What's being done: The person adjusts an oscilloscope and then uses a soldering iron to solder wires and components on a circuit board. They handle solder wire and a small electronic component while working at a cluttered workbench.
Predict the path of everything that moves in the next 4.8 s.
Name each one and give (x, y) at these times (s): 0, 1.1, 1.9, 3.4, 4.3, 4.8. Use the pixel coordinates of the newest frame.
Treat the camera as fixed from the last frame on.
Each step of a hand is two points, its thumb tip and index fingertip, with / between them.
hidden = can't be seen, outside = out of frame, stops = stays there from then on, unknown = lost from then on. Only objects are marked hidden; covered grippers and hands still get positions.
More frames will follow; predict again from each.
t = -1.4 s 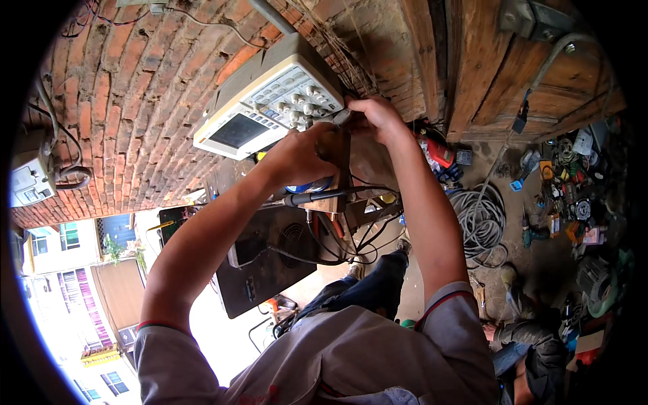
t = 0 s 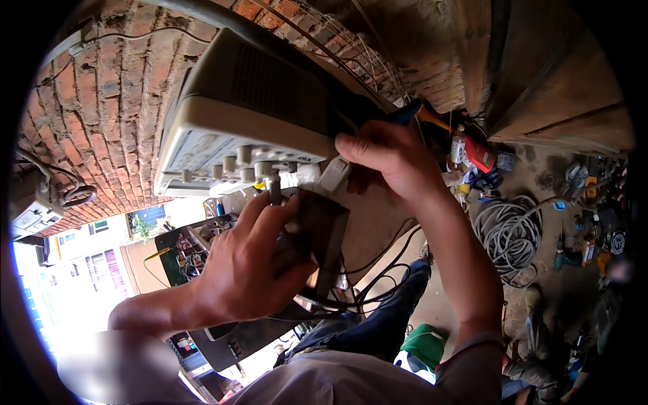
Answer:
left hand: (304, 267)/(293, 204) (297, 271)/(285, 208) (305, 260)/(291, 203) (315, 251)/(295, 199) (312, 266)/(296, 204) (322, 244)/(298, 198)
right hand: (344, 136)/(352, 161) (338, 152)/(345, 168) (327, 157)/(357, 176) (328, 156)/(360, 167) (324, 187)/(351, 195) (323, 167)/(344, 178)

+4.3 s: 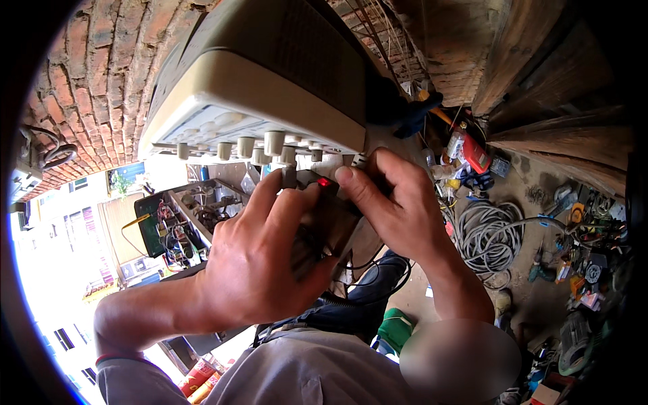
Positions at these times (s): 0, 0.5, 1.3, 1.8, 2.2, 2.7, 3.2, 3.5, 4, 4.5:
black soldering iron: (317, 291) (317, 291) (298, 266) (306, 260) (305, 257) (311, 259) (311, 264) (313, 250) (305, 272) (305, 272)
left hand: (319, 259)/(310, 191) (330, 236)/(310, 183) (152, 320)/(119, 224) (142, 325)/(136, 297) (157, 322)/(156, 299) (173, 322)/(173, 302) (183, 327)/(184, 307) (188, 330)/(189, 308) (194, 333)/(194, 313) (210, 333)/(211, 317)
right hand: (342, 175)/(367, 185) (347, 154)/(359, 165) (350, 262)/(356, 248) (343, 262)/(358, 251) (341, 259)/(354, 246) (344, 279)/(358, 278) (332, 274)/(349, 266) (332, 267)/(349, 260) (309, 313)/(315, 312) (342, 235)/(351, 227)

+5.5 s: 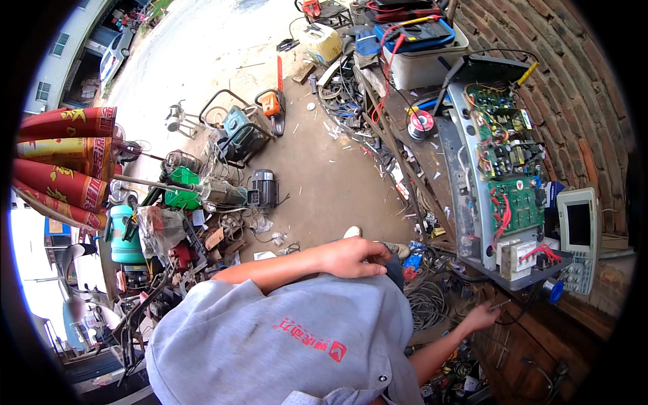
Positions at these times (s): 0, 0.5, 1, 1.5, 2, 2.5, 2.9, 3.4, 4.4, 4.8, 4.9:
grey oscilloscope probe with black lead: (496, 307) (446, 346) (446, 334) (480, 335) (468, 325) (456, 328) (456, 340) (457, 343) (507, 266) (456, 302) (445, 315)
left hand: (381, 272)/(387, 261) (402, 310)/(419, 296) (437, 324)/(432, 322) (471, 311)/(476, 311) (478, 314)/(479, 312) (460, 310)/(468, 310) (459, 318)/(464, 317) (448, 324)/(447, 321) (420, 304)/(420, 301) (429, 300)/(429, 298) (425, 310)/(426, 308)
right hand: (494, 299)/(493, 303) (456, 346)/(458, 345) (439, 326)/(449, 321) (472, 339)/(471, 333) (455, 327)/(458, 330) (446, 335)/(453, 337) (448, 339)/(454, 339) (450, 335)/(456, 334) (506, 253)/(491, 259) (454, 303)/(452, 305) (443, 312)/(438, 312)

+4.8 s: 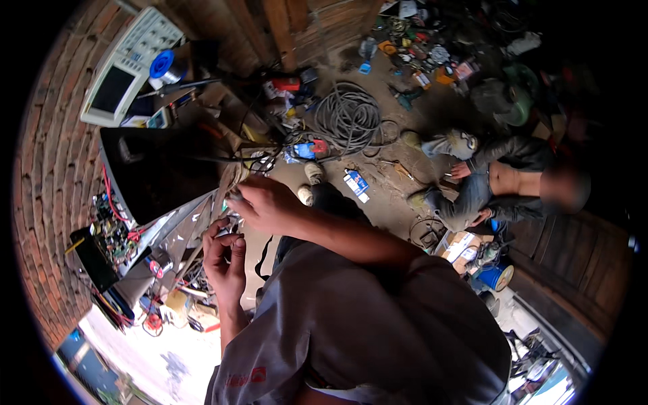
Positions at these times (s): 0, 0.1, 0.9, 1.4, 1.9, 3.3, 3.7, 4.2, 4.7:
grey oscilloscope probe with black lead: (233, 197) (254, 197) (280, 120) (263, 113) (289, 77) (331, 16) outside hidden hidden
left hand: (240, 241)/(240, 240) (255, 234)/(253, 233) (288, 144)/(289, 144) (280, 125)/(272, 128) (292, 90)/(290, 92) (346, 18)/(342, 23) outside unknown
right hand: (233, 204)/(241, 198) (248, 210)/(257, 206) (400, 144)/(397, 146) (479, 90)/(477, 92) (489, 33)/(486, 38) unknown

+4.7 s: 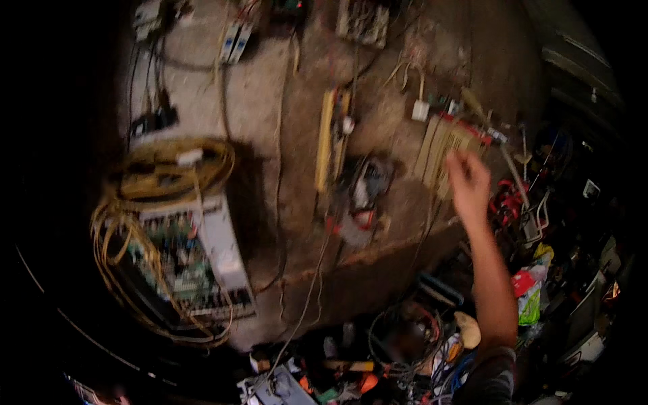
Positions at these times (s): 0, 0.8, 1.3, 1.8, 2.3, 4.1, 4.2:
grey oscilloscope probe with black lead: hidden hidden hidden (123, 372) (117, 401) hidden hidden
left hand: (131, 378)/(107, 376) (152, 367)/(118, 369) (155, 373)/(116, 375) (158, 393)/(132, 381) outside unknown
right hand: (455, 148)/(452, 150) (453, 271)/(451, 261) (466, 232)/(460, 226) unknown

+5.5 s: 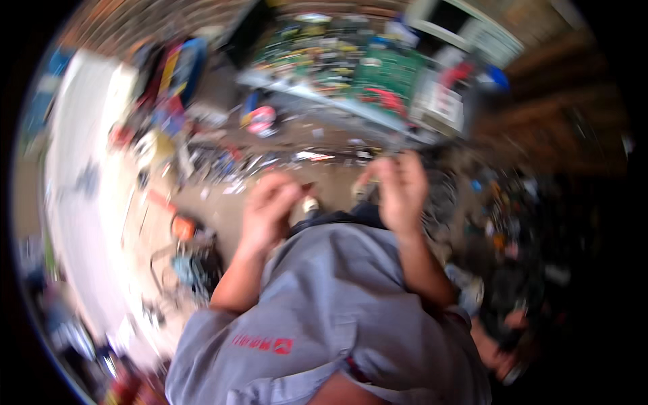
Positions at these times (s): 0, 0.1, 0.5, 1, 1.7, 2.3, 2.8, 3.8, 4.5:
grey oscilloscope probe with black lead: hidden hidden (353, 193) (357, 190) (372, 180) (386, 187) (452, 239) (450, 236) (460, 207)
solder spool with red and white label: (261, 120) (261, 120) (261, 120) (275, 130) (304, 150) (304, 185) (266, 171) (290, 126) (345, 136)
thin piece of solder wire: hidden hidden hidden hidden hidden hidden (415, 241) (427, 226) (435, 202)
left hand: (293, 192)/(295, 190) (254, 182)/(257, 177) (258, 107)/(247, 99) (269, 121)/(256, 113) (288, 152)/(289, 137) (288, 190)/(299, 159) (253, 170)/(264, 149) (295, 151)/(278, 123) (416, 207)/(416, 199)
right hand: (375, 161)/(372, 157) (363, 167)/(363, 166) (350, 207)/(351, 204) (354, 206)/(349, 204) (344, 181)/(353, 168) (359, 188)/(359, 191) (431, 230)/(431, 234) (431, 231)/(434, 234) (437, 210)/(441, 214)

